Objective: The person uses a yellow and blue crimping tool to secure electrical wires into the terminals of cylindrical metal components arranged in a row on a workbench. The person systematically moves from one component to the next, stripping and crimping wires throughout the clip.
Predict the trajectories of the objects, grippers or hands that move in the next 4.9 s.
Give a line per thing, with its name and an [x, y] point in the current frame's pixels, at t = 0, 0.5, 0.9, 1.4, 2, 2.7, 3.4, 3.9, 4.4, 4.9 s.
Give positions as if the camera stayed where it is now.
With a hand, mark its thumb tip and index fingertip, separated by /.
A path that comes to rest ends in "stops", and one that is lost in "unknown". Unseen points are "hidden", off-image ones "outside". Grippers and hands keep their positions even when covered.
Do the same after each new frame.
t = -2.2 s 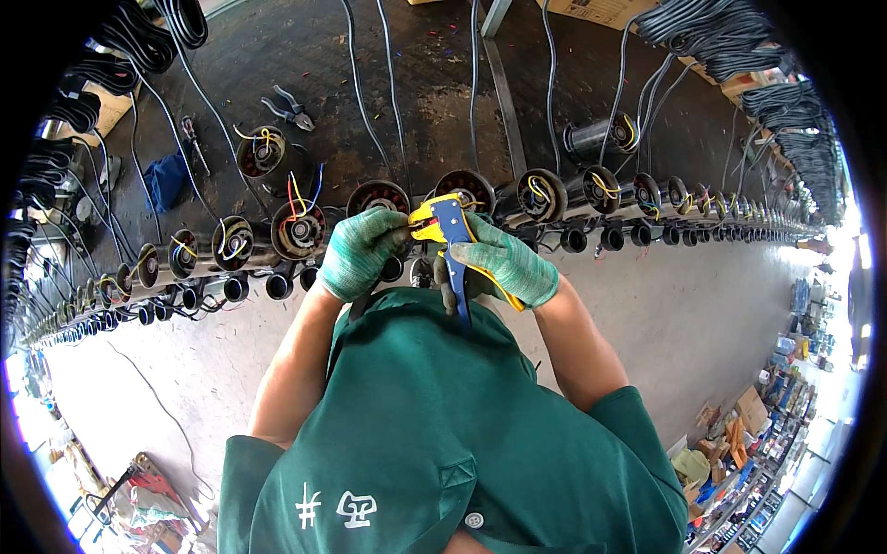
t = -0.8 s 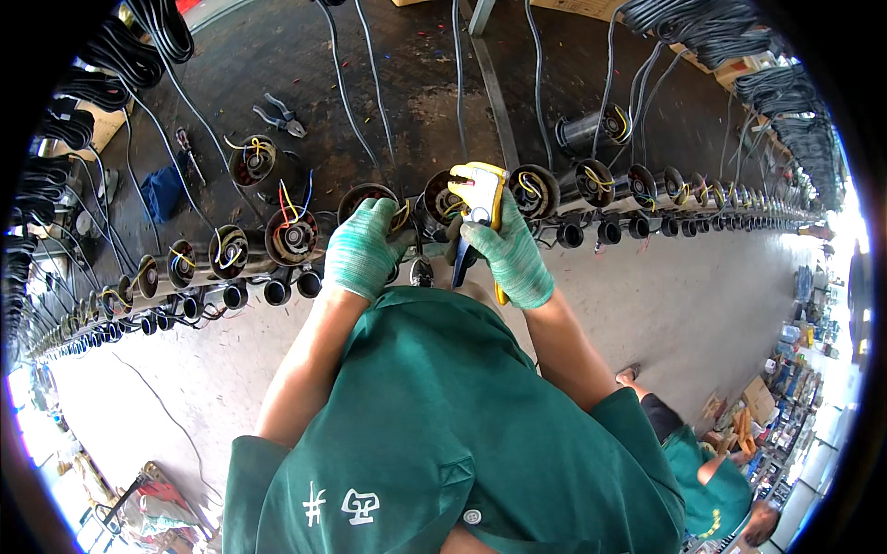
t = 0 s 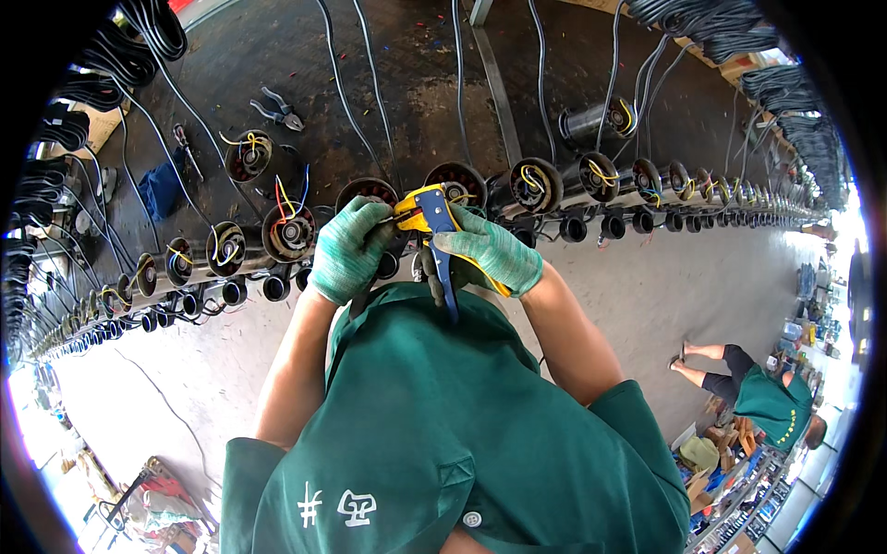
yellow and blue wire stripper: [439, 227] [445, 222] [459, 213] [463, 206] [468, 209] [446, 248] [455, 239] [498, 268] [544, 237] [545, 215]
left hand: [387, 229]/[389, 211] [391, 231]/[393, 215] [387, 225]/[387, 212] [368, 235]/[367, 192] [390, 228]/[394, 212] [399, 238]/[405, 217] [408, 230]/[413, 215] [414, 241]/[417, 217] [463, 195]/[461, 186] [450, 203]/[462, 196]
right hand: [440, 240]/[419, 219] [441, 231]/[427, 225] [455, 231]/[433, 191] [456, 223]/[444, 175] [463, 232]/[448, 179] [442, 271]/[439, 223] [447, 249]/[447, 224] [492, 278]/[491, 243] [539, 246]/[531, 218] [543, 227]/[532, 204]

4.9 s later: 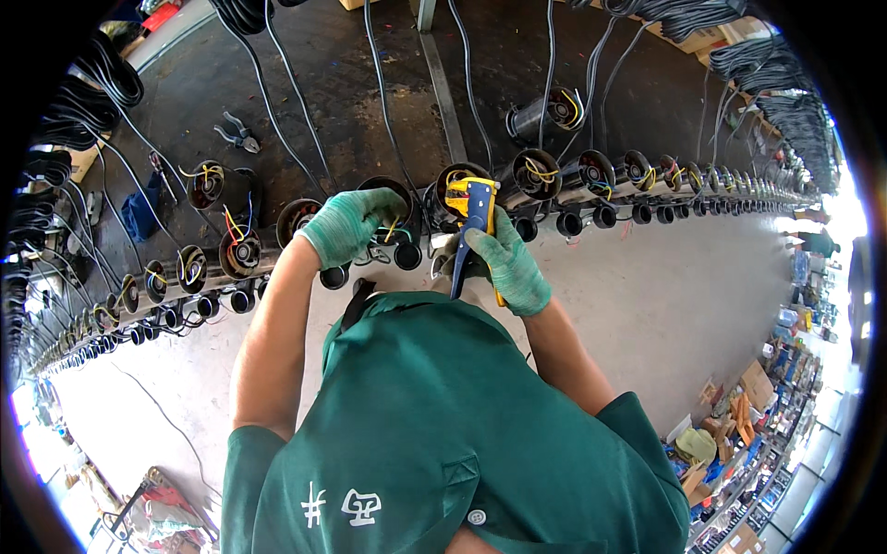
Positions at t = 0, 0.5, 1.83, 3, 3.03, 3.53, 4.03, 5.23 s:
yellow and blue wire stripper: [477, 219] [484, 227] [468, 231] [446, 240] [444, 240] [441, 234] [452, 242] [463, 247]
left hand: [384, 214]/[398, 206] [401, 211]/[406, 196] [402, 204]/[403, 194] [398, 220]/[395, 212] [400, 221]/[395, 214] stops
right hand: [470, 231]/[466, 208] [474, 244]/[473, 212] [464, 240]/[453, 216] [434, 259]/[438, 218] [431, 259]/[434, 217] [429, 253]/[433, 216] [445, 255]/[439, 231] [448, 267]/[455, 234]

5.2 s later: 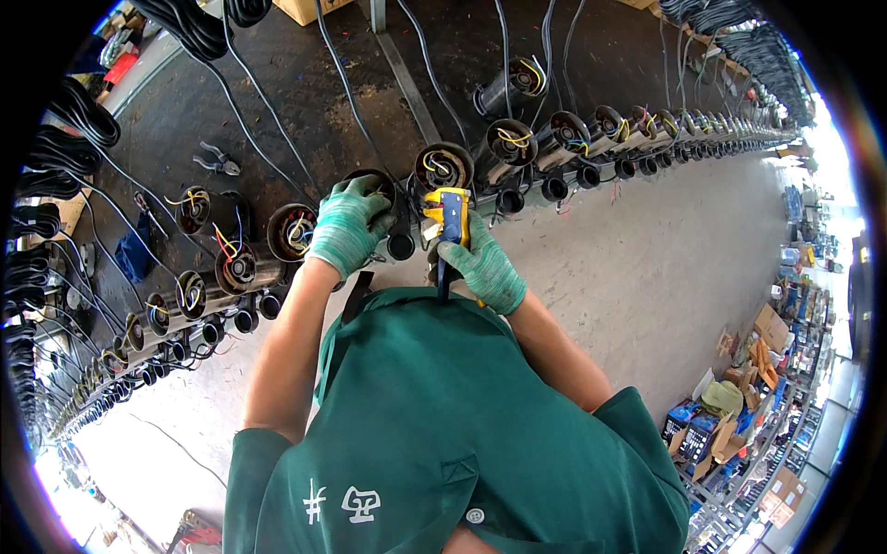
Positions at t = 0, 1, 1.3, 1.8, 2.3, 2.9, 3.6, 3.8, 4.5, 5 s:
yellow and blue wire stripper: [452, 226] [399, 193] [393, 195] [438, 210] [421, 229] [423, 230] [454, 235] [470, 228] [507, 193] [478, 149]
left hand: [384, 219]/[385, 198] [378, 232]/[385, 211] [378, 234]/[385, 214] [377, 225]/[381, 207] [377, 226]/[379, 211] [380, 228]/[380, 214] [382, 227]/[383, 211] [383, 224]/[383, 209] [422, 145]/[422, 132] [430, 149]/[428, 138]
right hand: [440, 248]/[441, 216] [380, 232]/[392, 169] [387, 225]/[389, 181] [429, 223]/[419, 196] [419, 240]/[404, 222] [420, 241]/[410, 226] [453, 240]/[439, 228] [467, 233]/[457, 219] [504, 212]/[493, 185] [479, 157]/[460, 146]

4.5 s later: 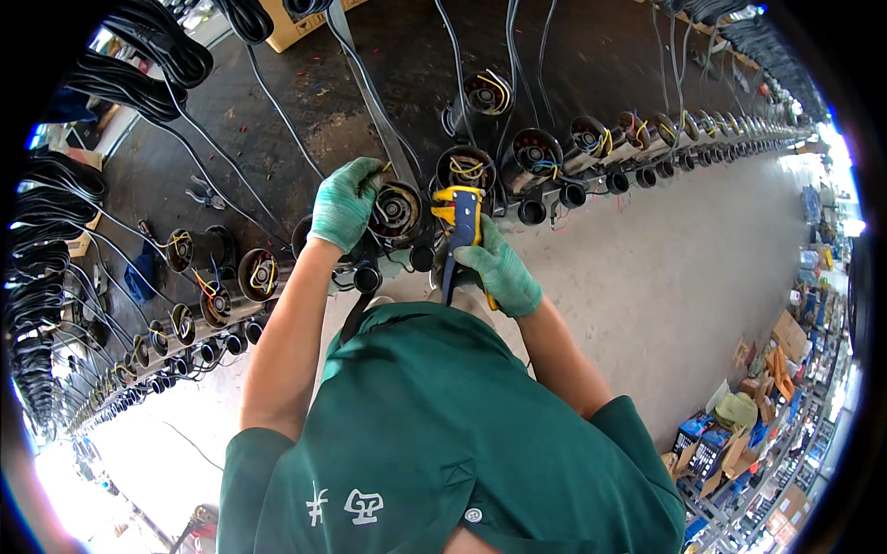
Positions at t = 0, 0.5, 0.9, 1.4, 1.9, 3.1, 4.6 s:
yellow and blue wire stripper: [464, 227] [429, 184] [440, 186] [441, 149] [449, 164] [430, 169] [442, 171]
left hand: [379, 179]/[379, 166] [386, 184]/[385, 172] [398, 186]/[398, 173] [390, 173]/[388, 161] [370, 202]/[384, 188] [391, 181]/[388, 171] [382, 181]/[382, 172]
right hand: [457, 249]/[452, 218] [426, 194]/[413, 180] [435, 194]/[430, 180] [440, 155]/[427, 136] [447, 185]/[431, 159] [429, 184]/[409, 164] [440, 188]/[426, 160]

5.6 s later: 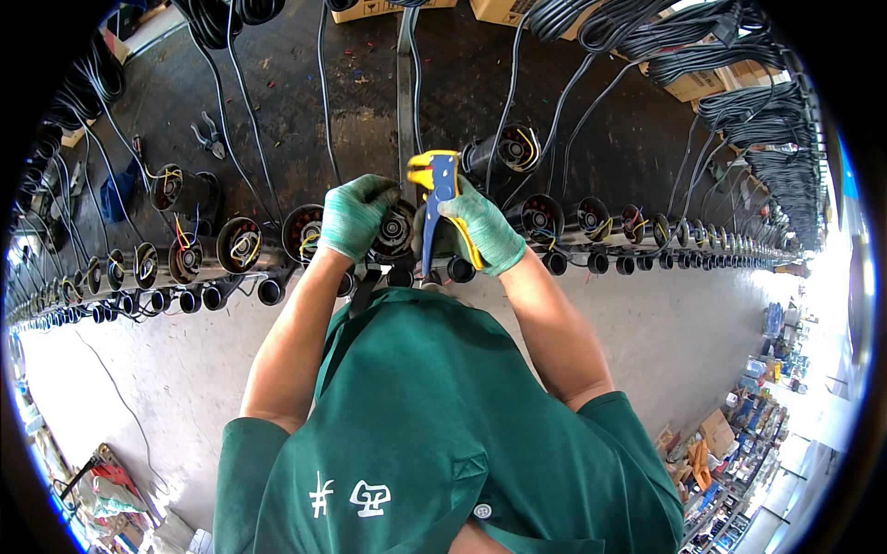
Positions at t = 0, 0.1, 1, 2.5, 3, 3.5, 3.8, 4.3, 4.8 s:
yellow and blue wire stripper: [443, 193] [456, 185] [560, 235] [522, 168] [545, 199] [520, 202] [494, 200] [492, 191] [541, 189]
left hand: [395, 194]/[394, 186] [393, 192]/[391, 183] [464, 216]/[476, 204] [451, 184]/[450, 174] [454, 222]/[469, 202] [454, 190]/[454, 182] [449, 183]/[448, 179] [445, 185]/[446, 180] [447, 175]/[447, 168]
right hand: [442, 207]/[427, 173] [453, 199]/[436, 165] [557, 252]/[547, 211] [521, 178]/[501, 153] [543, 208]/[529, 182] [517, 213]/[502, 186] [492, 214]/[476, 186] [488, 205]/[474, 181] [536, 200]/[526, 171]

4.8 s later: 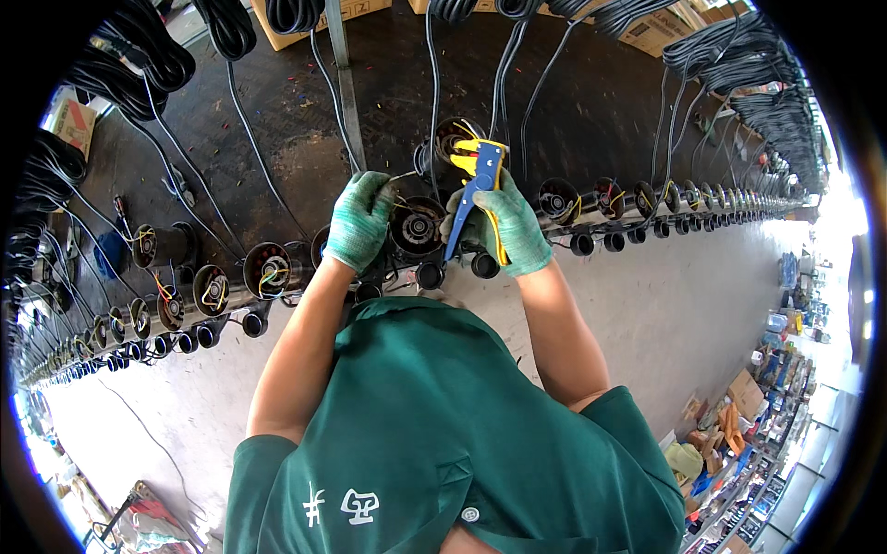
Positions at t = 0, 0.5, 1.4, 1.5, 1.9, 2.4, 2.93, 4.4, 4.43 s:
yellow and blue wire stripper: [485, 181] [503, 206] [451, 200] [449, 198] [447, 189] [462, 198] [453, 203] [554, 210] [555, 212]
left hand: [389, 186]/[388, 178] [410, 230]/[420, 206] [397, 208]/[399, 191] [397, 209]/[398, 192] [399, 206]/[399, 190] [398, 201]/[401, 189] [406, 211]/[405, 196] [468, 142]/[452, 137] [468, 141]/[452, 135]
right hand: [479, 195]/[469, 164] [496, 221]/[488, 188] [455, 214]/[430, 183] [454, 216]/[428, 185] [448, 204]/[428, 183] [468, 204]/[440, 186] [459, 205]/[432, 198] [553, 224]/[538, 193] [554, 227]/[538, 195]

